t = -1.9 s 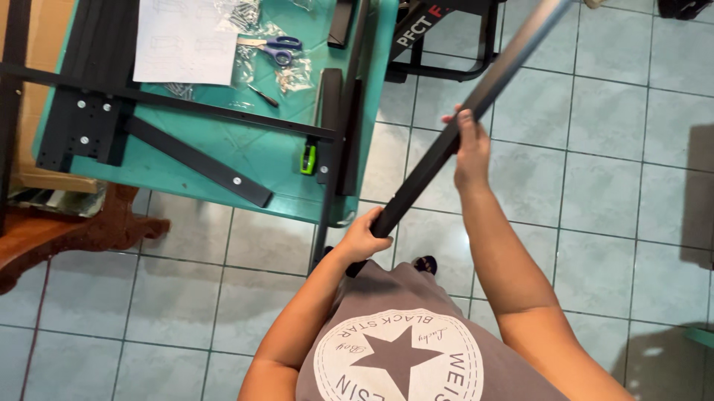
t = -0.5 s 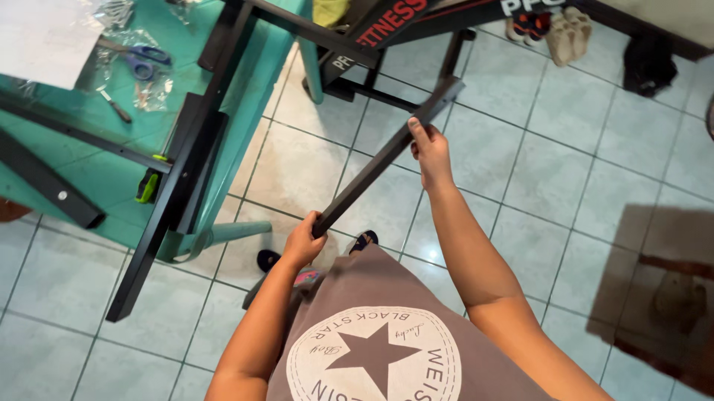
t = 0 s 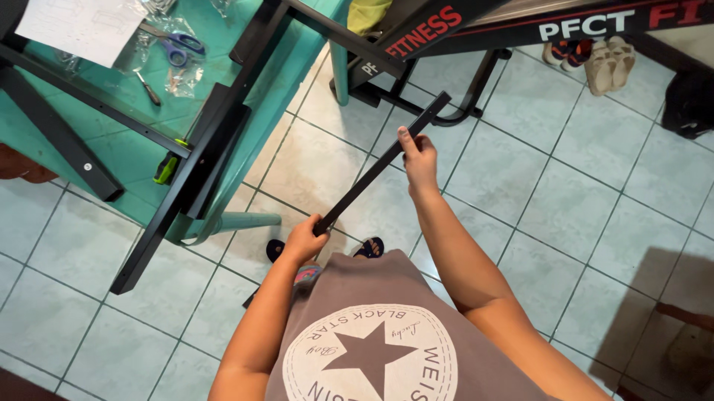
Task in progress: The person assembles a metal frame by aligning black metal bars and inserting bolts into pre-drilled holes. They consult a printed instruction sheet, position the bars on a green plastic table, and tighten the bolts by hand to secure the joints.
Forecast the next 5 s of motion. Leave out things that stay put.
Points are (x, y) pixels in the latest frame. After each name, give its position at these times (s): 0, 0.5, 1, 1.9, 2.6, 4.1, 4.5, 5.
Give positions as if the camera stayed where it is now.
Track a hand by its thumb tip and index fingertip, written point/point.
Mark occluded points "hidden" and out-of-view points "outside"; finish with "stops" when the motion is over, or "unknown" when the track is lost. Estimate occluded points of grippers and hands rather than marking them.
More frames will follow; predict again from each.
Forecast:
long black metal bar: (350, 197) (368, 196) (393, 189) (289, 155) (312, 173) (328, 199) (367, 196) (355, 214)
left hand: (326, 233)/(323, 226) (340, 233)/(333, 225) (385, 209)/(371, 201) (286, 156)/(274, 140) (273, 167)/(281, 171) (299, 203)/(305, 204) (329, 214)/(340, 211) (317, 239)/(326, 235)
right hand: (404, 128)/(407, 145) (423, 133)/(417, 148) (451, 144)/(431, 142) (456, 168)/(454, 170) (449, 149)/(450, 149) (432, 112)/(433, 115) (454, 89)/(447, 102) (429, 93)/(430, 91)

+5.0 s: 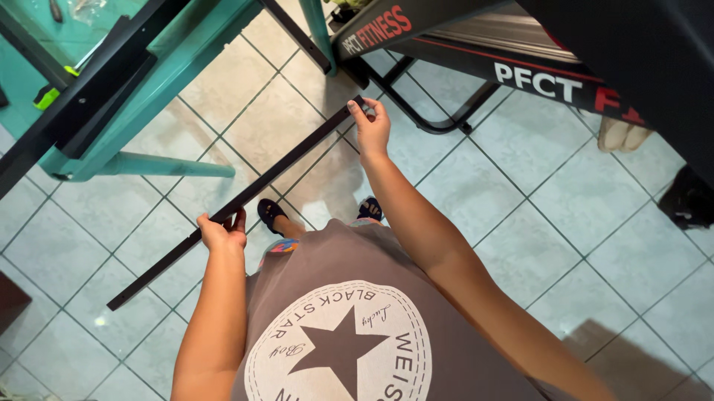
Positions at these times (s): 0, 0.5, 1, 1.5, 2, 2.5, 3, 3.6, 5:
long black metal bar: (238, 203) (225, 195) (215, 183) (208, 179) (193, 183) (191, 178) (178, 203) (51, 134) (63, 2)
left hand: (203, 214)/(219, 212) (191, 209)/(206, 207) (183, 192)/(202, 194) (179, 188)/(197, 192) (160, 193)/(177, 192) (160, 188)/(180, 188) (166, 212)/(166, 202) outside/(8, 124) (5, 22)/(31, 37)
right hand: (349, 100)/(358, 98) (332, 86)/(341, 86) (325, 71)/(334, 61) (322, 73)/(336, 63) (301, 81)/(319, 72) (303, 74)/(315, 73) (312, 97)/(314, 97) (232, 2)/(240, 34) outside

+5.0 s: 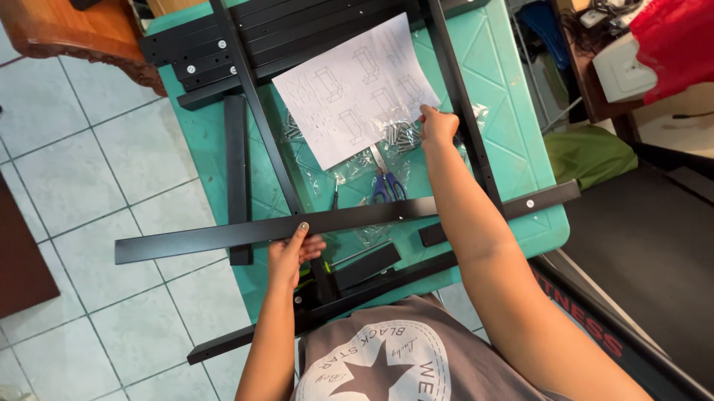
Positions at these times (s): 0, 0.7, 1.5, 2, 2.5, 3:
white printed instruction sheet: (355, 92) (384, 234) outside outside outside outside
left hand: (303, 226)/(309, 231) (318, 229)/(271, 177) (362, 330)/(369, 313) (390, 354)/(397, 338) (418, 357)/(424, 341) (425, 353)/(430, 335)
right hand: (421, 107)/(424, 114) (410, 200)/(416, 195) outside outside outside outside

